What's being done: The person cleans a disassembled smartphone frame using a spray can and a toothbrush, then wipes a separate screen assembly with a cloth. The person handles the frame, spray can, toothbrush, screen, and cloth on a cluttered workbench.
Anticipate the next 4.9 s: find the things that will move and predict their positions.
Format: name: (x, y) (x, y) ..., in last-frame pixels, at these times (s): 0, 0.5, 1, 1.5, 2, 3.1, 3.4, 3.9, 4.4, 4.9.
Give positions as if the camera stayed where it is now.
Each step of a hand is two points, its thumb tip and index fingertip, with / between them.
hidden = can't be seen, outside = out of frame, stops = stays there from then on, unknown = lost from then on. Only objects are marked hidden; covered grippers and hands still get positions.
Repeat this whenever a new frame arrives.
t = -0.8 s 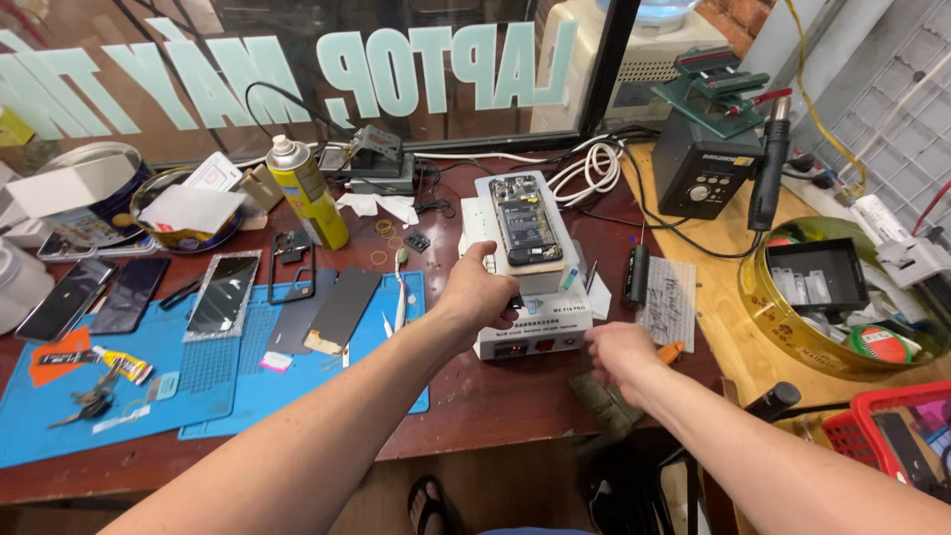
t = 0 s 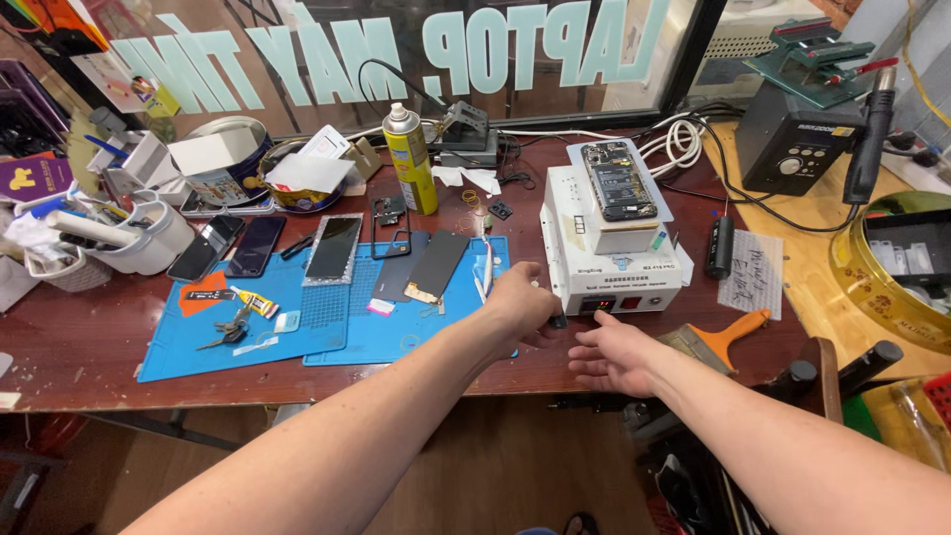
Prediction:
small black phone part: (557, 320) (568, 305) (561, 322) (537, 333) (519, 338) (518, 345) stops
left hand: (555, 309)/(539, 269) (555, 292)/(567, 297) (558, 309)/(558, 309) (537, 315)/(546, 318) (520, 318)/(534, 321) (520, 323)/(532, 327) stops
right hand: (583, 337)/(600, 314) (600, 326)/(597, 310) (589, 345)/(613, 320) (571, 333)/(599, 313) (572, 319)/(571, 317) (593, 322)/(602, 311) (593, 314)/(593, 310) (592, 309)/(591, 308) (596, 307)/(589, 306) (603, 317)/(603, 309)

